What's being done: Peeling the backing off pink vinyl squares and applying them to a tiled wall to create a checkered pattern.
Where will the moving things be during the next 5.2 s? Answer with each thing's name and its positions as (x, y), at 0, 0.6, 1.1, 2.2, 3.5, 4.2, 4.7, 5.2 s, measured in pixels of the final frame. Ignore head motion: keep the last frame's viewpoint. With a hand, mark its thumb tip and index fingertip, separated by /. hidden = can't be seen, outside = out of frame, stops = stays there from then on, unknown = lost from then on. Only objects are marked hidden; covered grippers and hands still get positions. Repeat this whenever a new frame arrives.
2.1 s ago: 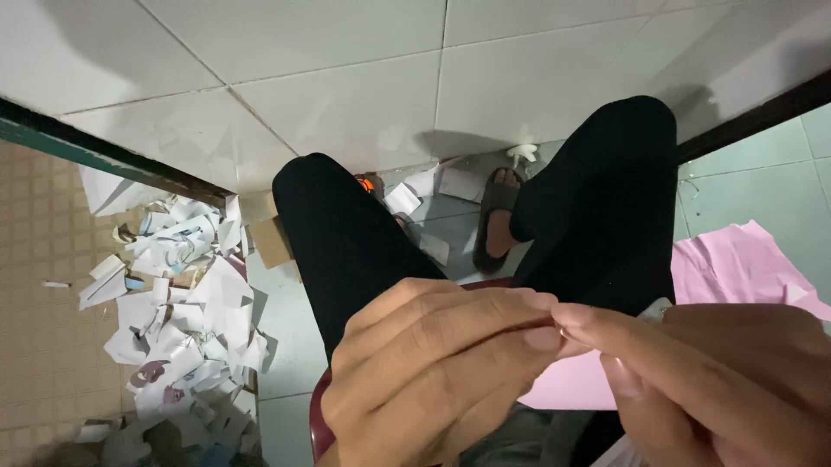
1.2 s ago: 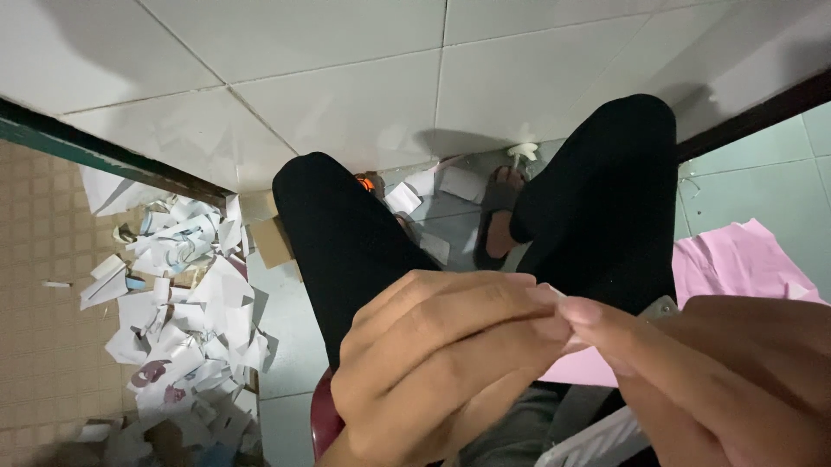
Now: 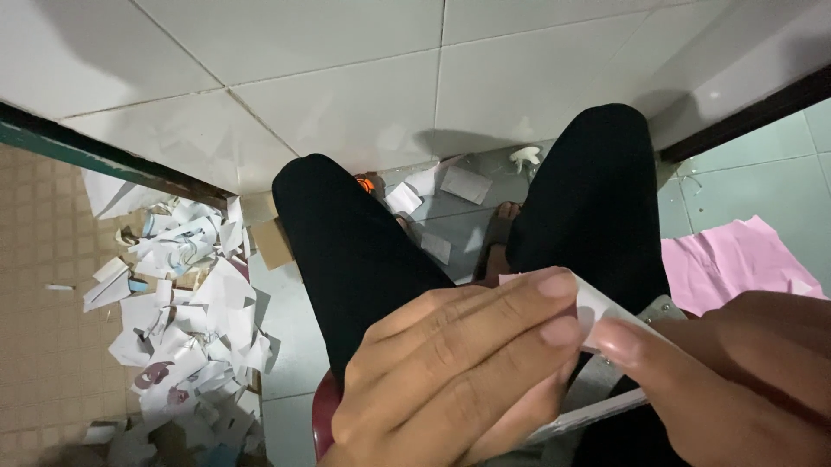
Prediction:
small pink vinyl square: (587, 307) (583, 303) (585, 303) (566, 355) (548, 295) (555, 347) (545, 362) (567, 394)
left hand: (583, 308)/(573, 314) (565, 304)/(569, 310) (586, 322)/(571, 310) (465, 288)/(491, 263) (537, 311)/(488, 215) (547, 289)/(513, 312) (502, 306)/(525, 309) (505, 386)/(545, 356)
right hand: (620, 351)/(659, 413) (618, 378)/(598, 331) (645, 374)/(607, 316) (628, 324)/(630, 283) (591, 261)/(607, 271) (569, 325)/(565, 279) (556, 324)/(547, 260) (564, 342)/(549, 320)

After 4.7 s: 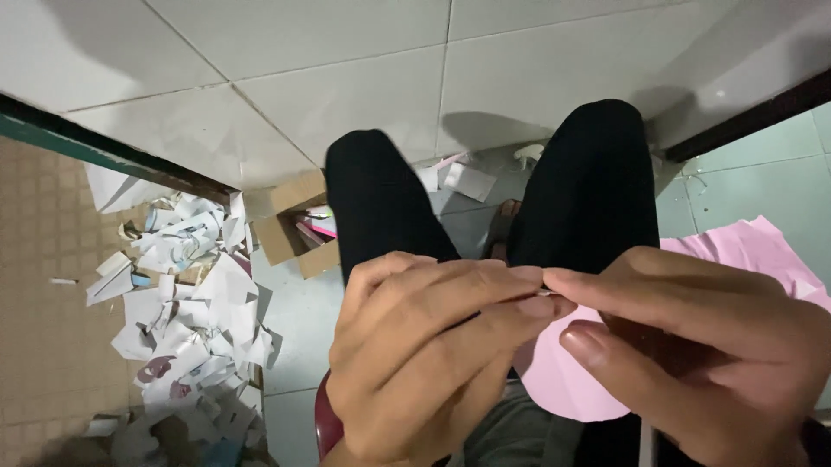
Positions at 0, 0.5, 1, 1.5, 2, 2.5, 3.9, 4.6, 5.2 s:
small pink vinyl square: (558, 363) (581, 396) (598, 417) (586, 377) (579, 331) (571, 322) (576, 324) (588, 324) (600, 307)
left hand: (517, 307)/(540, 309) (521, 387)/(559, 358) (555, 362)/(574, 368) (542, 368)/(575, 354) (543, 359)/(575, 344) (572, 324)/(560, 341) (550, 346)/(565, 343) (595, 335)/(572, 310) (605, 321)/(579, 291)
right hand: (567, 324)/(559, 260) (576, 342)/(561, 320) (596, 363)/(575, 349) (616, 358)/(580, 342) (617, 346)/(582, 338) (606, 346)/(579, 333) (618, 332)/(577, 326) (649, 341)/(610, 318) (639, 334)/(607, 300)

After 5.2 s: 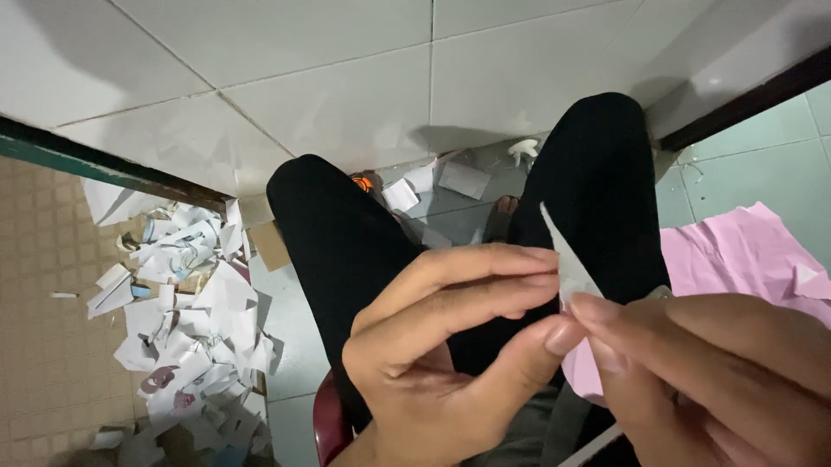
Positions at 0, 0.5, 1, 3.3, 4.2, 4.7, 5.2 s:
small pink vinyl square: (576, 301) (586, 305) (573, 368) (590, 369) (563, 333) (558, 333) (618, 309)
left hand: (578, 316)/(550, 286) (554, 293)/(547, 276) (549, 304)/(552, 331) (535, 342)/(579, 331) (563, 313)/(550, 329) (557, 330)/(544, 333) (514, 294)/(507, 295)
right hand: (619, 327)/(585, 294) (615, 317)/(588, 296) (607, 336)/(590, 319) unknown

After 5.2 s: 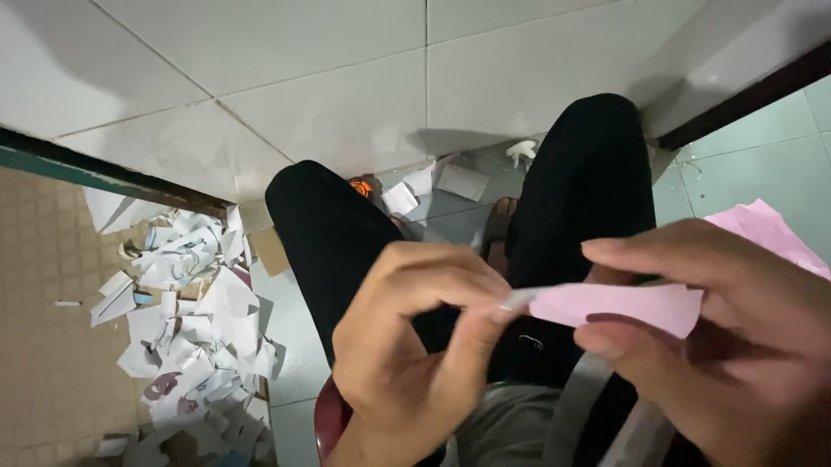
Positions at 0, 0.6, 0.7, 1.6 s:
small pink vinyl square: (610, 305) (543, 301) (571, 301) (542, 330)
left hand: (510, 293)/(503, 294) (453, 284)/(432, 292) (480, 284)/(452, 292) (538, 338)/(558, 338)

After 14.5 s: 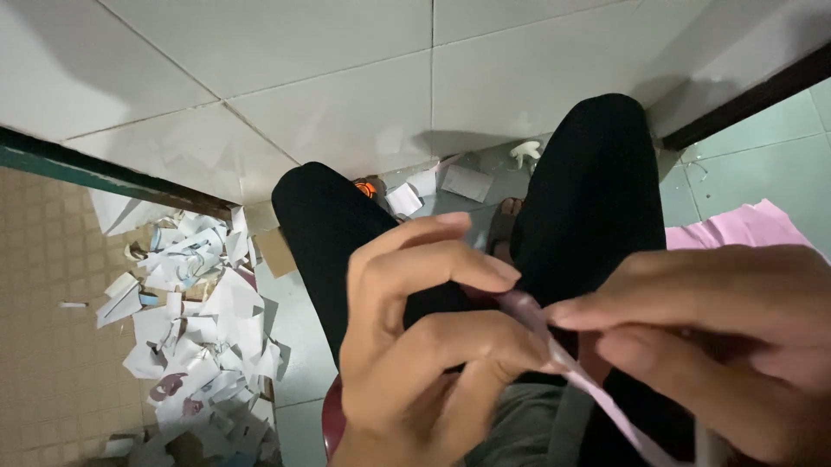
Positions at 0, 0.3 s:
small pink vinyl square: (566, 363) (556, 415)
left hand: (529, 312)/(550, 345) (571, 360)/(549, 369)

